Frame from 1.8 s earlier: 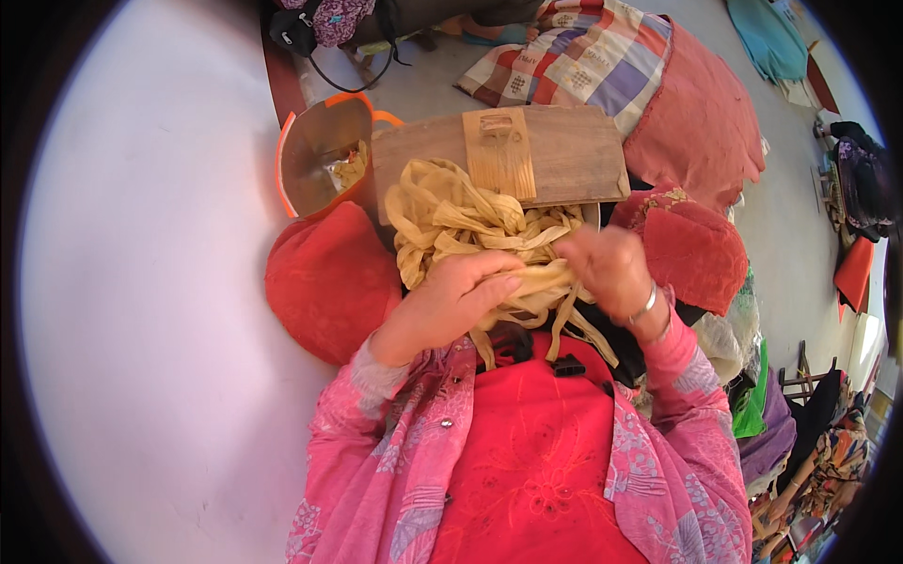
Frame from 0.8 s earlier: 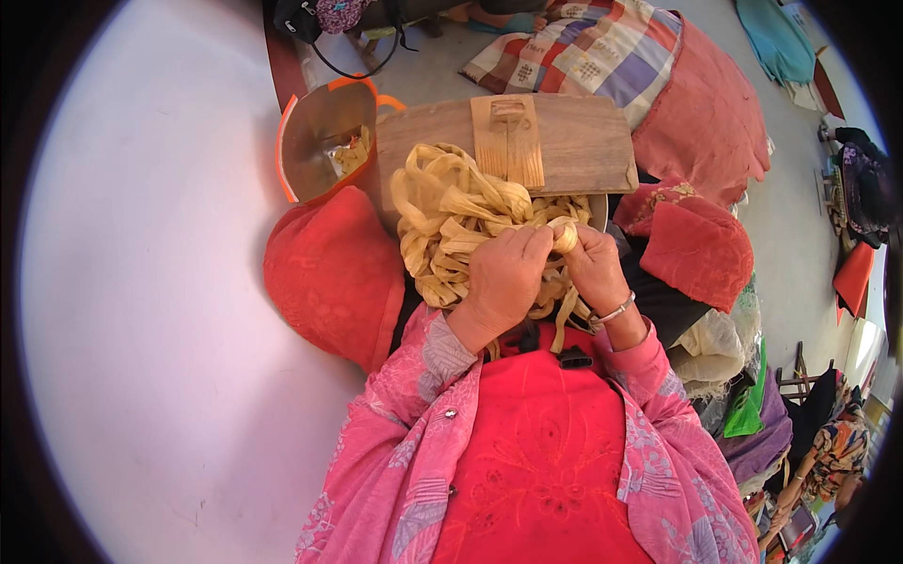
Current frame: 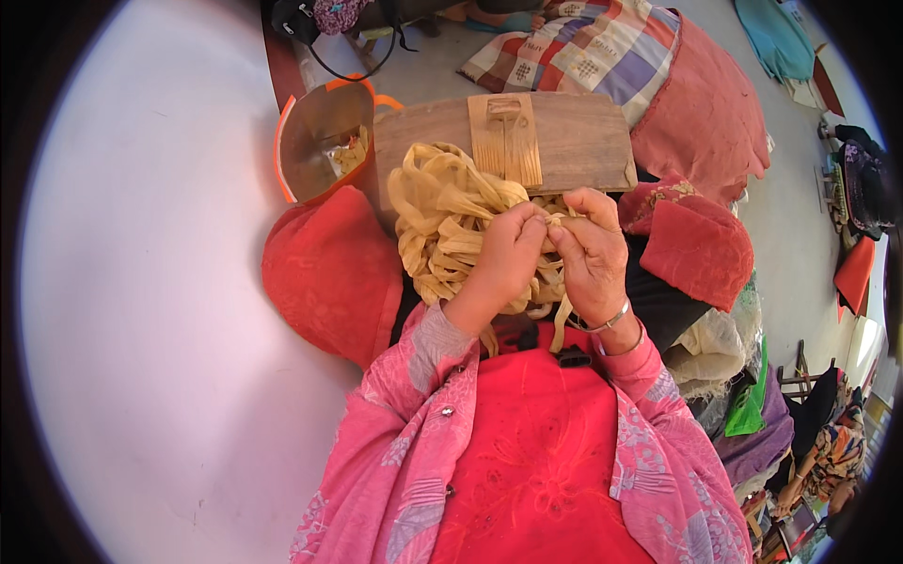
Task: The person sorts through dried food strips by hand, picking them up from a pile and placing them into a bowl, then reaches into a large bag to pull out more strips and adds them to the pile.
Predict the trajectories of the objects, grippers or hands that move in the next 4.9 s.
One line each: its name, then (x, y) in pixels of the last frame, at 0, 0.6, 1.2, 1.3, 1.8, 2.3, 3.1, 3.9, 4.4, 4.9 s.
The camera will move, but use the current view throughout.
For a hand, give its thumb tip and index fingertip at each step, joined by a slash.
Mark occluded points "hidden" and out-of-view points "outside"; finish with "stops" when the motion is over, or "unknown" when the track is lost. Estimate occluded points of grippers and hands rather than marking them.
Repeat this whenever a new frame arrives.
long yellow tofu skin strip: (553, 220) (545, 230) (555, 233) (548, 225) (527, 194) (508, 163) (531, 276) (556, 242) (553, 221) (538, 230)
left hand: (546, 214)/(547, 221) (528, 239)/(525, 231) (541, 238)/(537, 246) (533, 223)/(533, 228) (502, 190)/(504, 196) (483, 158)/(482, 161) (538, 243)/(541, 249) (543, 249)/(547, 221) (540, 221)/(540, 218) (528, 241)/(526, 234)
right hand: (558, 232)/(557, 228) (565, 223)/(565, 219) (559, 240)/(552, 230) (559, 225)/(551, 217) (558, 191)/(555, 184) (536, 168)/(534, 161) (552, 290)/(554, 292) (546, 239)/(537, 249) (562, 229)/(562, 223) (555, 214)/(543, 203)

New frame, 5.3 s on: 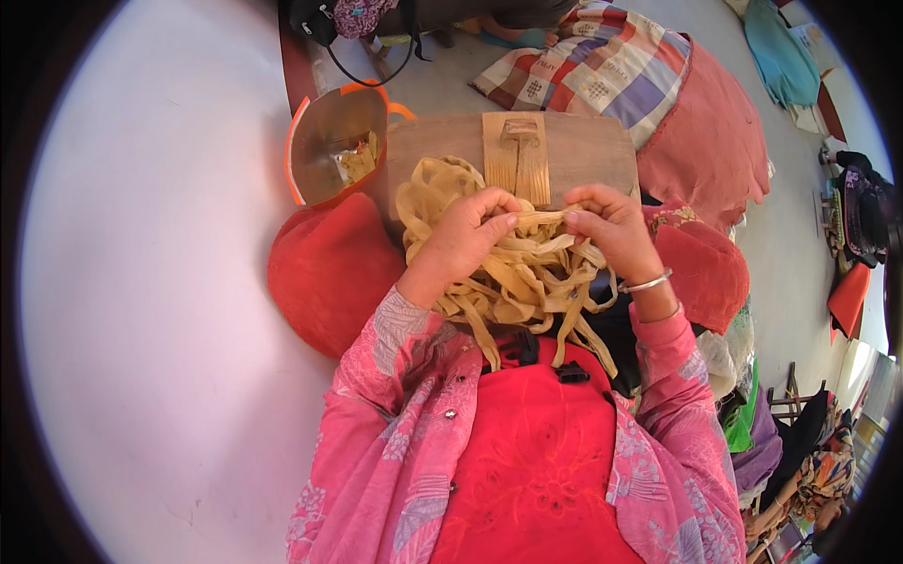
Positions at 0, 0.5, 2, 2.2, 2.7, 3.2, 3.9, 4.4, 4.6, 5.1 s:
long yellow tofu skin strip: (540, 217) (502, 195) (558, 259) (563, 261) (551, 228) (548, 259) (528, 191) (526, 189) (525, 188) (558, 243)
left hand: (516, 218)/(516, 216) (489, 175)/(487, 171) (538, 267)/(546, 245) (552, 271)/(558, 242) (539, 220)/(544, 231) (527, 272)/(525, 267) (505, 198)/(504, 187) (504, 187)/(500, 183) (498, 180)/(493, 178) (547, 244)/(547, 238)
right hand: (568, 214)/(564, 205) (545, 193)/(545, 184) (550, 255)/(544, 266) (559, 258)/(538, 259) (555, 240)/(557, 235) (584, 221)/(580, 212) (562, 196)/(570, 216) (555, 192)/(560, 203) (550, 196)/(561, 204) (554, 249)/(571, 212)

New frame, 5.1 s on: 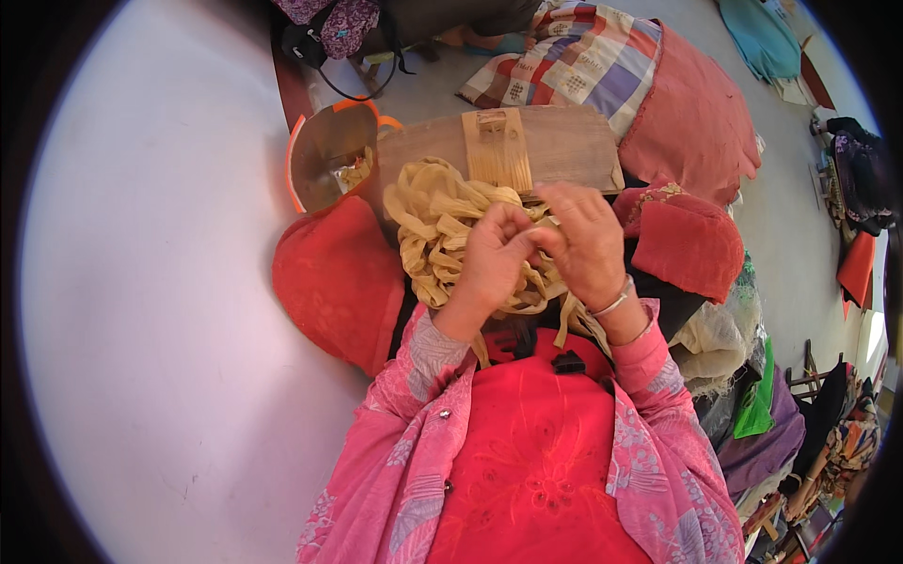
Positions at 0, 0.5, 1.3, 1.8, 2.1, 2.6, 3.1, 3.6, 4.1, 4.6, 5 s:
long yellow tofu skin strip: (539, 223) (520, 394) (542, 222) (546, 243) (558, 227) (553, 221) (536, 231) (505, 181) (487, 176) (528, 251) (548, 205)
left hand: (529, 226)/(529, 221) (518, 395)/(505, 369) (538, 245)/(539, 234) (544, 255)/(546, 221) (543, 229)/(535, 223) (538, 228)/(549, 245) (528, 243)/(525, 236) (482, 183)/(485, 181) (481, 174)/(474, 171) (510, 255)/(511, 261) (552, 247)/(566, 214)
right hand: (534, 227)/(547, 190) (516, 371)/(524, 366) (552, 223)/(547, 214) (542, 243)/(527, 247) (554, 236)/(549, 228) (565, 215)/(561, 212) (548, 224)/(538, 217) (531, 175)/(525, 172) (543, 177)/(543, 170) (546, 230)/(561, 238) (537, 216)/(522, 191)

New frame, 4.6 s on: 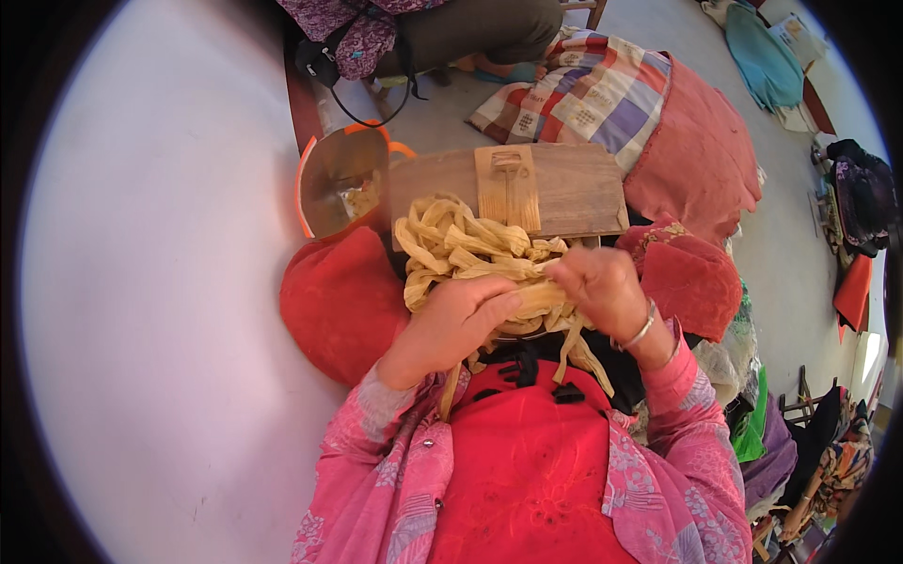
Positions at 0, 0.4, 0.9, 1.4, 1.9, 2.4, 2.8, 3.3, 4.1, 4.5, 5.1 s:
long yellow tofu skin strip: (536, 295) (560, 256) (554, 279) (558, 251) (542, 295) (563, 277) (541, 268) (506, 211) (514, 306) (589, 318) (546, 294)
small yellow tofu skin knot: hidden hidden hidden hidden hidden hidden hidden (529, 209) (558, 220) stops
left hand: (521, 301)/(520, 304) (563, 298)/(576, 266) (539, 284)/(543, 262) (553, 268)/(548, 251) (529, 298)/(541, 299) (539, 299)/(545, 308) (531, 274)/(528, 262) (490, 211)/(492, 212) (500, 293)/(502, 297) (575, 370)/(588, 302) (525, 303)/(535, 278)
right hand: (555, 275)/(568, 282) (548, 265)/(535, 240) (542, 272)/(537, 288) (553, 271)/(547, 264) (549, 292)/(551, 284) (590, 245)/(581, 233) (554, 256)/(545, 254) (536, 206)/(534, 206) (532, 292)/(543, 297) (567, 333)/(552, 297) (537, 291)/(529, 309)

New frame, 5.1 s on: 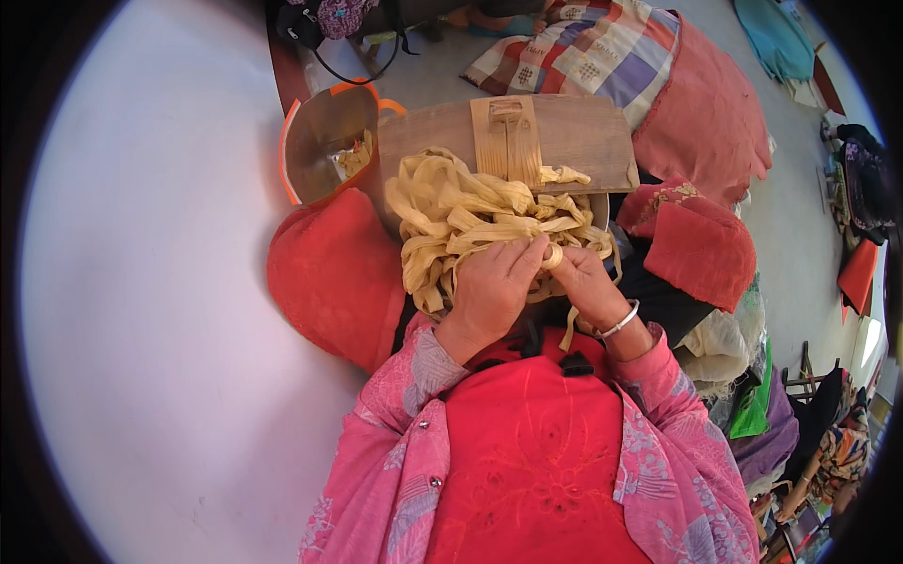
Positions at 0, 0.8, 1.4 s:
long yellow tofu skin strip: (552, 255) (557, 238) (542, 242)
left hand: (528, 265)/(539, 239) (534, 267)/(539, 275) (520, 249)/(514, 245)
right hand: (542, 252)/(533, 272) (573, 210)/(573, 202) (561, 255)/(579, 256)

